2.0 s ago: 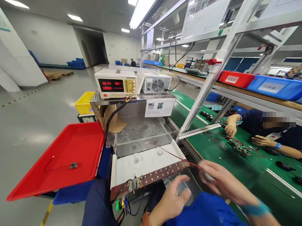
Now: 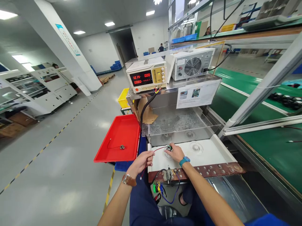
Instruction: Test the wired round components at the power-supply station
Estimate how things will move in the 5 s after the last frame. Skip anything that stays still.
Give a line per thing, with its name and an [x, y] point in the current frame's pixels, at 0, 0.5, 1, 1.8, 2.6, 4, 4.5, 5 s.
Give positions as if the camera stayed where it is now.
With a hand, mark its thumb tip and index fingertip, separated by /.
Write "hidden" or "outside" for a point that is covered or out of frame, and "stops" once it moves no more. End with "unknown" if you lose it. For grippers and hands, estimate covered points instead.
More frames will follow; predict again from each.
round green circuit component with red-black wire: [169, 148] [170, 150] [169, 147] [170, 150] [170, 150] [173, 144] outside hidden
left hand: [154, 151]/[154, 157] [173, 154]/[175, 159] [170, 148]/[171, 151] [174, 159]/[176, 164] [176, 163]/[177, 164] [174, 158]/[172, 158] unknown
right hand: [166, 150]/[169, 147] [168, 152]/[171, 148] [169, 152]/[170, 149] [168, 153]/[169, 148] [168, 152]/[170, 148] [172, 145]/[174, 143] outside outside

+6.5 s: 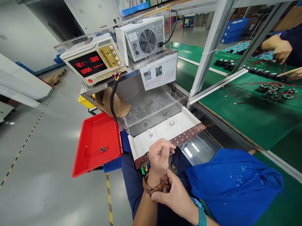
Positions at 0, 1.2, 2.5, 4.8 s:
left hand: [168, 145]/[176, 149] [189, 165]/[194, 174] [179, 159]/[182, 166] [172, 141]/[174, 145]
right hand: [151, 197]/[156, 177] [184, 216]/[185, 220] [181, 205]/[182, 205] unknown

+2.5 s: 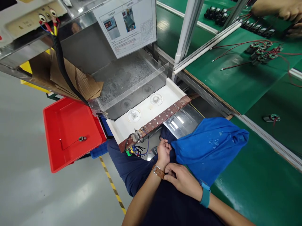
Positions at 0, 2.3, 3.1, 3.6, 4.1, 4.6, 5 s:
round green circuit component with red-black wire: [272, 118] hidden [259, 154] stops
left hand: [163, 136]/[166, 141] [154, 121]/[156, 125] [165, 139]/[169, 143] [168, 140]/[170, 145] [158, 134]/[161, 138] [157, 131]/[164, 131] [173, 132]/[177, 132]

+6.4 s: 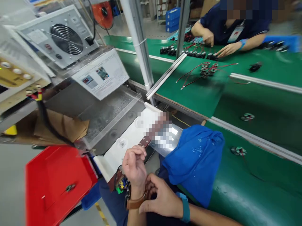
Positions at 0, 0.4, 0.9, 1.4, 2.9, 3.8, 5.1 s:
round green circuit component with red-black wire: [247, 117] [247, 117] [232, 112] [118, 146] [105, 152] [105, 151] [202, 83]
left hand: [132, 152]/[142, 155] [149, 154]/[152, 154] [146, 156]/[148, 156] [162, 162]/[153, 145] [119, 155]/[122, 159] [123, 156]/[125, 158] unknown
right hand: [136, 215]/[143, 187] [185, 142]/[186, 139] [234, 115]/[229, 109] [147, 138]/[144, 129] [119, 149]/[118, 144] [119, 149]/[118, 144] [198, 85]/[204, 80]

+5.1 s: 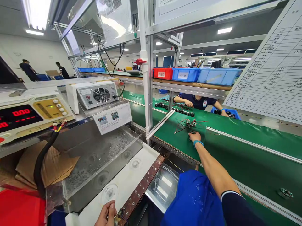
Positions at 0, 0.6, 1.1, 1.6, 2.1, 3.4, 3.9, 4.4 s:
round green circuit component with red-black wire: [285, 193] [285, 193] [220, 161] [103, 196] [101, 201] [107, 196] [106, 197] [105, 198]
right hand: [189, 133]/[193, 130] [242, 161]/[249, 160] [213, 158]/[214, 159] [104, 199]/[105, 192] [114, 196]/[104, 203] [111, 199]/[109, 193] [110, 200]/[108, 194] [111, 200]/[108, 196]

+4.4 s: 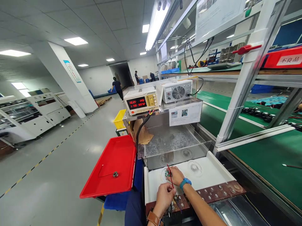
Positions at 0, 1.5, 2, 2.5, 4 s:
round green circuit component with red-black wire: [168, 173] outside hidden hidden hidden
right hand: [169, 177]/[167, 172] outside unknown

